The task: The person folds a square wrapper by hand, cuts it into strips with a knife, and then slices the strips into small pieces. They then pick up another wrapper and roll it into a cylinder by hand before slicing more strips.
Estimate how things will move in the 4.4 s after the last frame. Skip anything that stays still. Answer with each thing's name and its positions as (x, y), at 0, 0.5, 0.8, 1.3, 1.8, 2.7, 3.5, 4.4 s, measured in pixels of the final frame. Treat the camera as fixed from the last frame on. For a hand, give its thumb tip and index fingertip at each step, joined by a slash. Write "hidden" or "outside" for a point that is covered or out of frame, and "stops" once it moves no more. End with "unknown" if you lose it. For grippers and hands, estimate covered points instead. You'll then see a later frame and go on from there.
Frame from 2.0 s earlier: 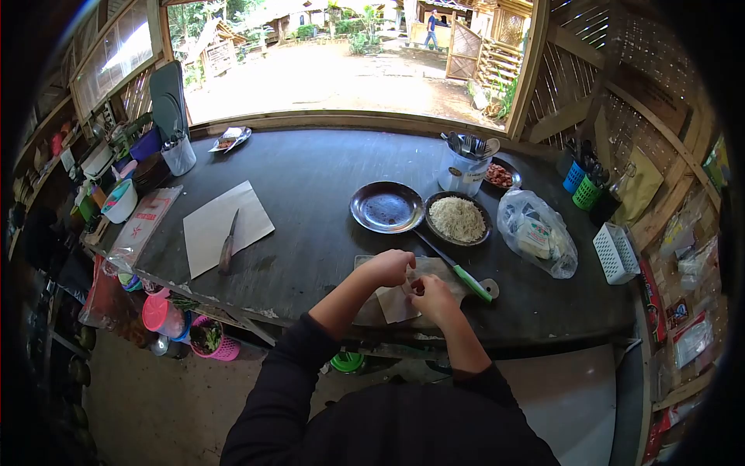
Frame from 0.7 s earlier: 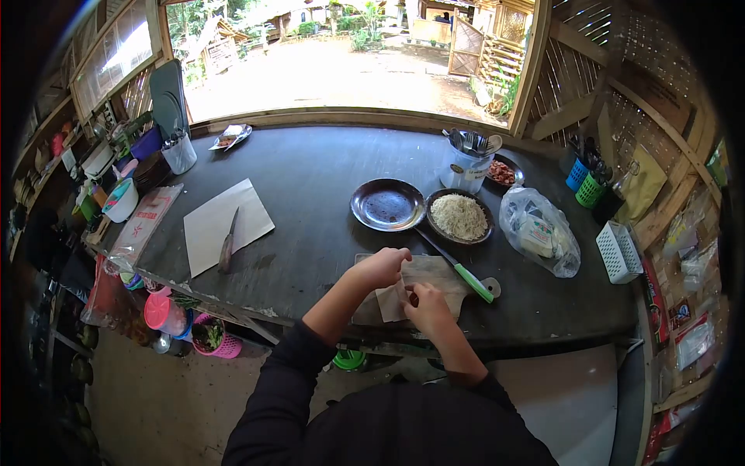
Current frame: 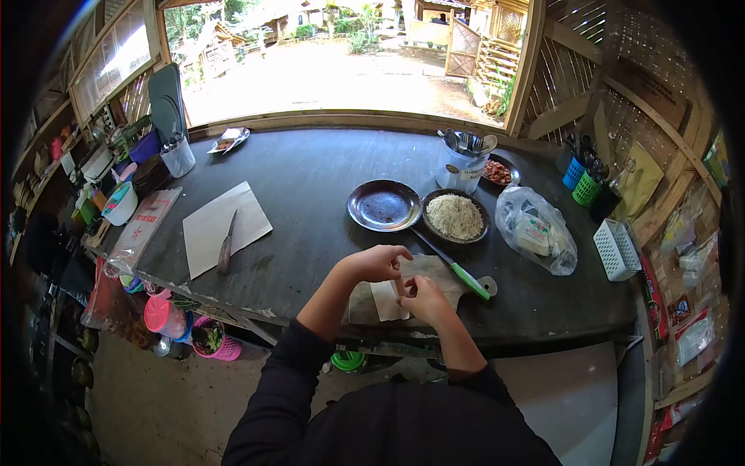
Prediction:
folded pale wrapper strips: (400, 287) (416, 278) (414, 282) (414, 282) (416, 284) (418, 284) (412, 282) (410, 283)
left hand: (397, 275)/(410, 261) (401, 278)/(407, 270) (394, 280)/(401, 275) (397, 284)/(403, 274) (396, 285)/(403, 277) (402, 285)/(404, 280) (399, 282)/(401, 276) (394, 293)/(396, 268)
right hand: (401, 302)/(407, 287) (423, 285)/(423, 279) (428, 288)/(425, 282) (433, 290)/(430, 284) (438, 289)/(433, 284) (431, 291)/(431, 281) (421, 288)/(417, 281) (418, 288)/(415, 284)

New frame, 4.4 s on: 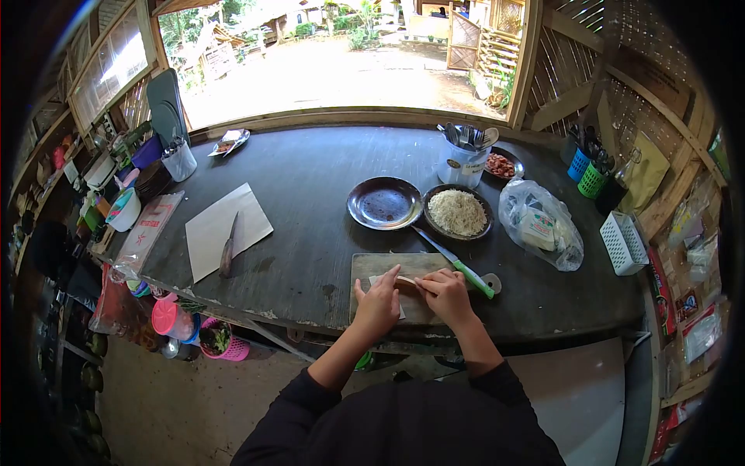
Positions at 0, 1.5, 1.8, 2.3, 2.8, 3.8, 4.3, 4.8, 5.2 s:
folded pale wrapper strips: (411, 282) (414, 283) (410, 282) (409, 294) (411, 298) (429, 293) stops
stack of flat white wrapper strips: (385, 296) (371, 286) stops
green-handled knife: (454, 261) (454, 261) (454, 261) (454, 261) (454, 261) (454, 261) (461, 261) (457, 325) (454, 325)
left hand: (395, 293)/(397, 267) (382, 314)/(381, 306) (382, 303)/(382, 295) (397, 298)/(398, 296) (394, 301)/(396, 295) (420, 303)/(430, 297) (424, 305)/(434, 296) stops
right hand: (419, 287)/(416, 283) (423, 288)/(420, 286) (421, 290)/(418, 287) (423, 299)/(418, 293) (432, 300)/(425, 289) (455, 268)/(458, 250) (470, 274)/(469, 256) (466, 350)/(462, 327) (463, 349)/(458, 327)

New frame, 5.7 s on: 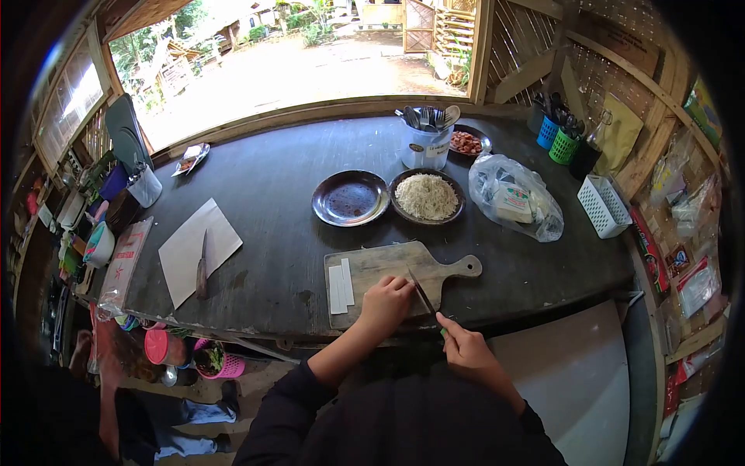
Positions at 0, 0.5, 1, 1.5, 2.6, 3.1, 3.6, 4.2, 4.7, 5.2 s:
right hand: (447, 336)/(439, 315) (444, 330)/(436, 309) (452, 334)/(444, 314) (445, 320)/(438, 303) (441, 319)/(434, 302) (451, 327)/(446, 307) (445, 330)/(437, 307) (444, 326)/(436, 306) (448, 326)/(442, 303) (440, 330)/(435, 310)

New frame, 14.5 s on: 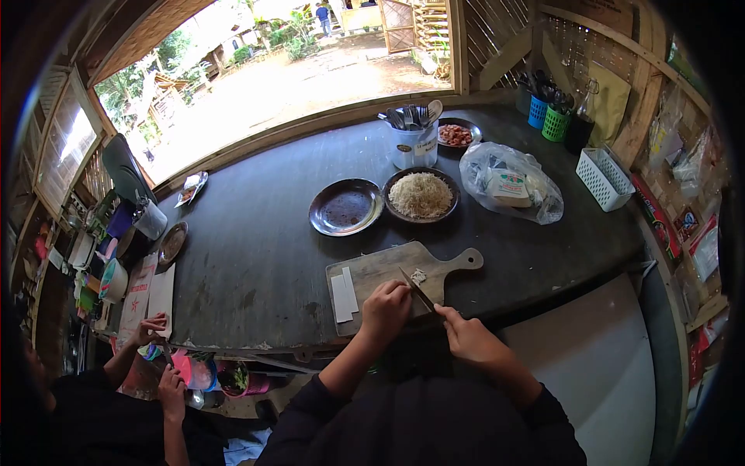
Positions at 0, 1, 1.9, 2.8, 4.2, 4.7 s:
right hand: (446, 327)/(438, 305) (440, 327)/(431, 305) (439, 327)/(433, 306) (431, 324)/(424, 304) (435, 329)/(426, 306) (443, 335)/(436, 314)

